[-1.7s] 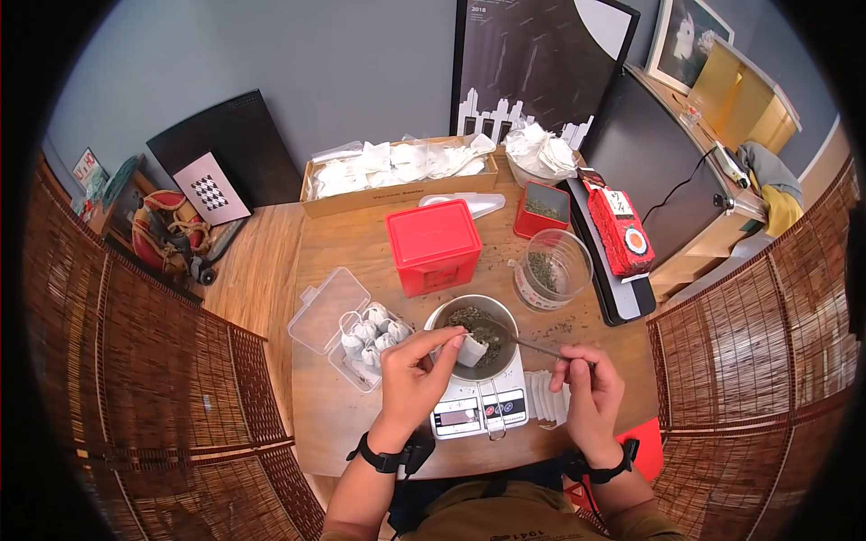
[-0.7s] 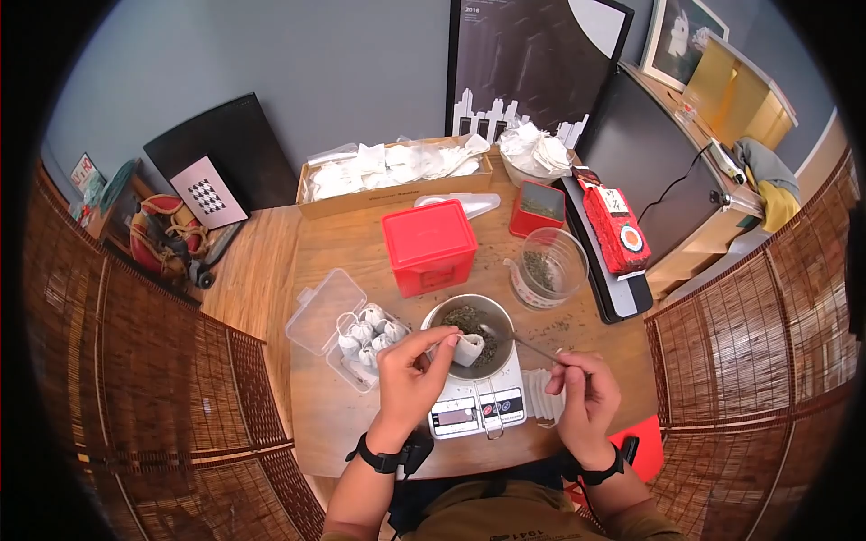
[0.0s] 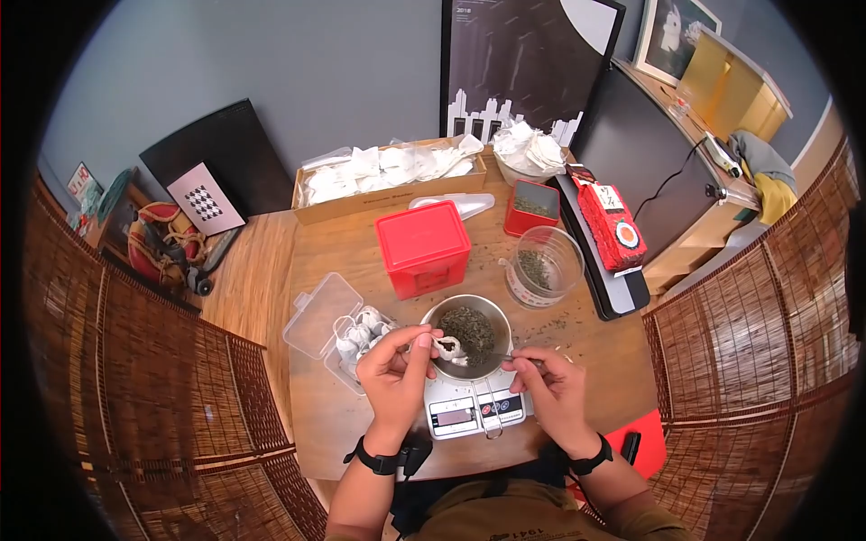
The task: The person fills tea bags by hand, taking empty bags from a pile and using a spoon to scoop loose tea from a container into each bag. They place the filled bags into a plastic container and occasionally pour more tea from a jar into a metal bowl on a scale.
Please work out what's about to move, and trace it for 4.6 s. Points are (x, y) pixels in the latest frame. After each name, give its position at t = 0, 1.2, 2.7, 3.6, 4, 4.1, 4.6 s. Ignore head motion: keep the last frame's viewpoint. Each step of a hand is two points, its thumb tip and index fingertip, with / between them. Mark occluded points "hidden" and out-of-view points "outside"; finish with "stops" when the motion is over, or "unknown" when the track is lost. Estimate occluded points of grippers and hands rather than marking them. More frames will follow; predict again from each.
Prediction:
metal spoon: (503, 357) (508, 342) (513, 342) (511, 365) (507, 362) (506, 359) (521, 350)
left hand: (424, 338)/(428, 326) (441, 345)/(446, 335) (441, 342)/(445, 329) (428, 338)/(433, 328) (429, 337)/(434, 328) (430, 337)/(436, 328) (446, 344)/(451, 332)
right hand: (518, 364)/(511, 355) (542, 353)/(533, 341) (555, 361)/(548, 351) (532, 368)/(530, 364) (524, 373)/(526, 367) (524, 373)/(525, 365) (545, 363)/(542, 353)

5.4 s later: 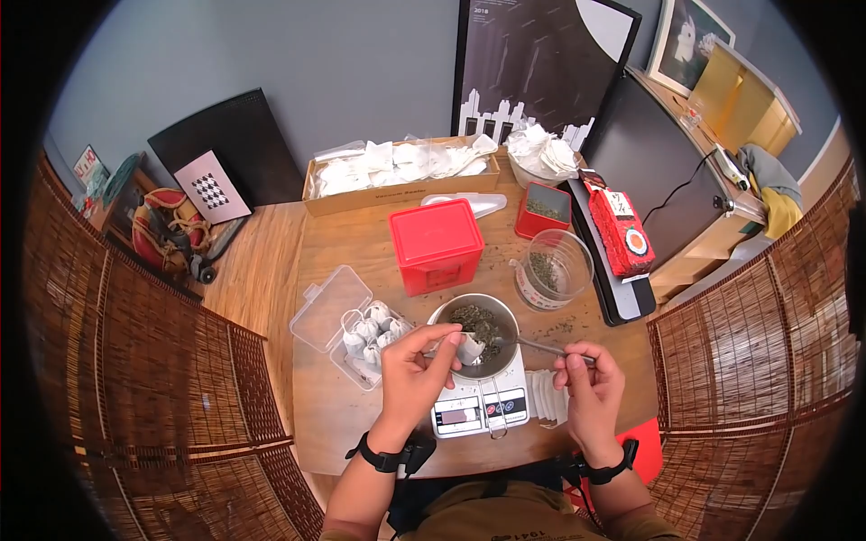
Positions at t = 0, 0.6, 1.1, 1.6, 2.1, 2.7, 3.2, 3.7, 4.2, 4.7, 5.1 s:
metal spoon: (533, 345) (522, 346) (521, 351) (519, 358) (523, 363) (517, 370) (521, 354) (539, 347) (531, 352) stops
left hand: (454, 340)/(460, 326) (454, 339)/(459, 326) (453, 340)/(459, 329) (452, 339)/(459, 330) (453, 339)/(460, 330) (439, 340)/(444, 337) (436, 338)/(441, 336) (454, 337)/(461, 328) stops
right hand: (571, 357)/(565, 349) (558, 371)/(554, 361) (552, 380)/(549, 367) (554, 383)/(552, 372) (552, 387)/(553, 375) (533, 376)/(531, 371) (540, 368)/(538, 355) (570, 361)/(566, 351) (564, 373)/(562, 366) (557, 384)/(556, 375) (558, 385)/(558, 375)

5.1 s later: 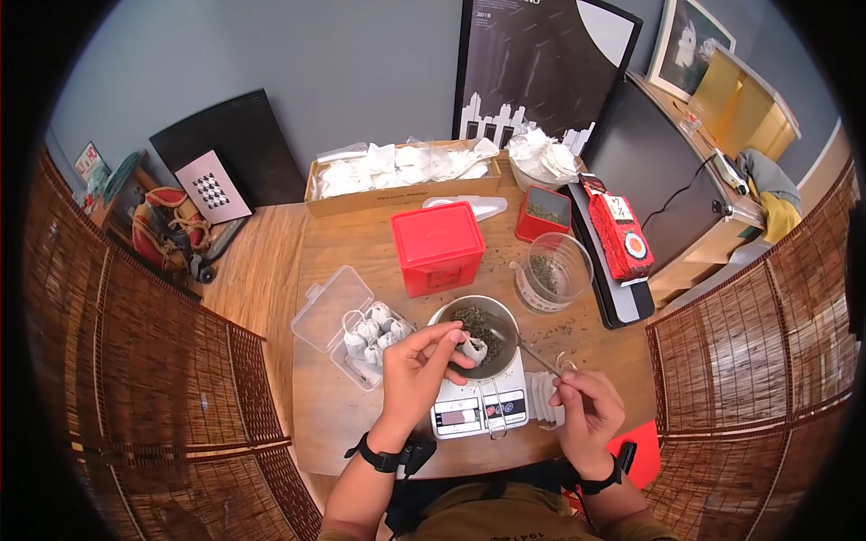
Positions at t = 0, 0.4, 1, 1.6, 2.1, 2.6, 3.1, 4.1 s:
metal spoon: (533, 354) (522, 368) (522, 367) (519, 361) (521, 361) (517, 361) (510, 360) (510, 360)
white drawstring tea bag: (474, 350) (472, 351) (475, 345) (356, 359) (364, 374) stops
white drawstring tea bag: hidden hidden hidden hidden hidden hidden (579, 398) (567, 442)
left hand: (454, 334)/(461, 324) (455, 336)/(462, 326) (450, 323)/(455, 324) (312, 353)/(321, 350) (346, 360)/(344, 352) (352, 405)/(328, 388) (451, 461)/(425, 440) (561, 453)/(562, 435)
right hand: (558, 386)/(558, 376) (554, 392)/(556, 382) (538, 388)/(541, 373) (543, 389)/(542, 373) (542, 389)/(541, 373) (529, 384)/(530, 356) (605, 399)/(607, 383) (572, 466)/(580, 461)

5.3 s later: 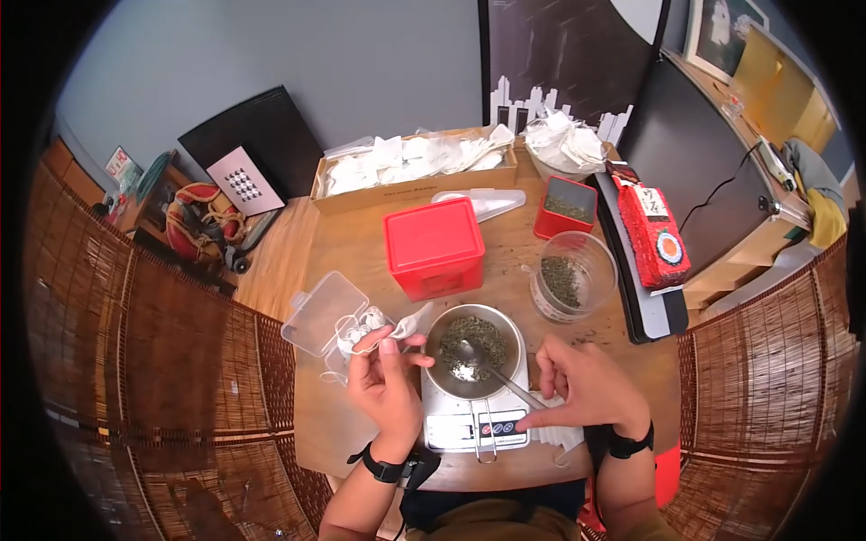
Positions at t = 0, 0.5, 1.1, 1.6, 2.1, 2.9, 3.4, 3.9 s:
metal spoon: (503, 379) (520, 361) (529, 344) (534, 342) (532, 339) (535, 361) (517, 378) (514, 382)
white drawstring tea bag: (410, 325) (424, 320) (433, 324) (442, 326) (444, 331) stops
left hand: (387, 344)/(389, 326) (402, 345)/(408, 326) (426, 351)/(419, 329) (430, 355)/(426, 332) (430, 360)/(427, 338) (445, 369)/(439, 349) stops
right hand: (518, 424)/(556, 379) (525, 387)/(545, 364) (532, 358)/(548, 338) (535, 355)/(542, 334) (544, 341)/(530, 331) (564, 371)/(556, 361) (537, 394)/(533, 387) (524, 404)/(526, 390)

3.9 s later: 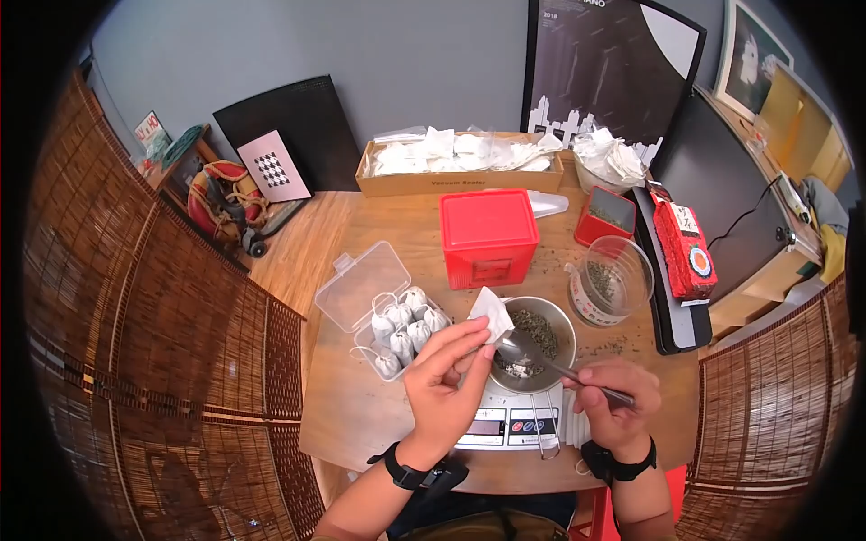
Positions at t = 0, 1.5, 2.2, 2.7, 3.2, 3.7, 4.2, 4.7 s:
metal spoon: (562, 369) (549, 367) (581, 352) (572, 362) (577, 349) (575, 331) stops
white drawstring tea bag: (491, 315) (478, 318) (493, 327) (500, 330) (509, 370) (512, 368) (516, 357) (514, 352)
left hand: (487, 352)/(488, 329) (474, 343)/(470, 334) (462, 347)/(459, 344) (466, 347)/(460, 335) (480, 359)/(468, 351) (494, 362)/(487, 352) (496, 355)/(495, 332) (494, 351)/(496, 339)
right hand: (575, 388)/(578, 374) (563, 392)/(570, 374) (613, 344)/(610, 344) (597, 347)/(595, 354) (593, 347)/(599, 350) (593, 330)/(591, 319) (606, 319)/(588, 315) (608, 318)/(589, 314)

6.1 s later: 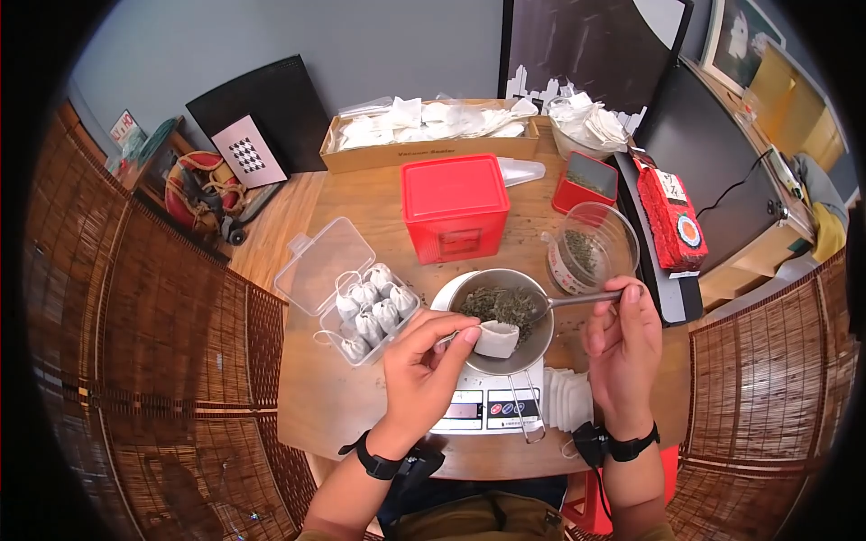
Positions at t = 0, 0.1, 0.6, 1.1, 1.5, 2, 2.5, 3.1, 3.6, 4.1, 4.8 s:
metal spoon: (568, 300) (567, 302) (568, 305) (567, 307) (565, 311) (575, 300) (580, 303) (553, 326) (562, 323) (557, 332) (552, 336)
white drawstring tea bag: (497, 339) (497, 340) (495, 341) (495, 342) (494, 339) (490, 326) (495, 332) (467, 316) (473, 313) (473, 319) hidden
left hand: (471, 334)/(473, 322) (472, 334)/(475, 322) (473, 332)/(474, 318) (468, 333)/(472, 320) (469, 331)/(473, 315) (469, 331)/(472, 315) (473, 333)/(474, 320) (449, 330)/(452, 317) (448, 334)/(451, 320) (443, 333)/(445, 317) unknown
right hand: (639, 286)/(612, 284) (637, 287)/(609, 285) (631, 297)/(606, 291) (639, 303)/(610, 297) (639, 314)/(608, 307) (643, 313)/(614, 301) (640, 297)/(615, 293) (572, 310)/(562, 316) (599, 300)/(588, 307) (592, 308)/(584, 316) (592, 318)/(588, 325)

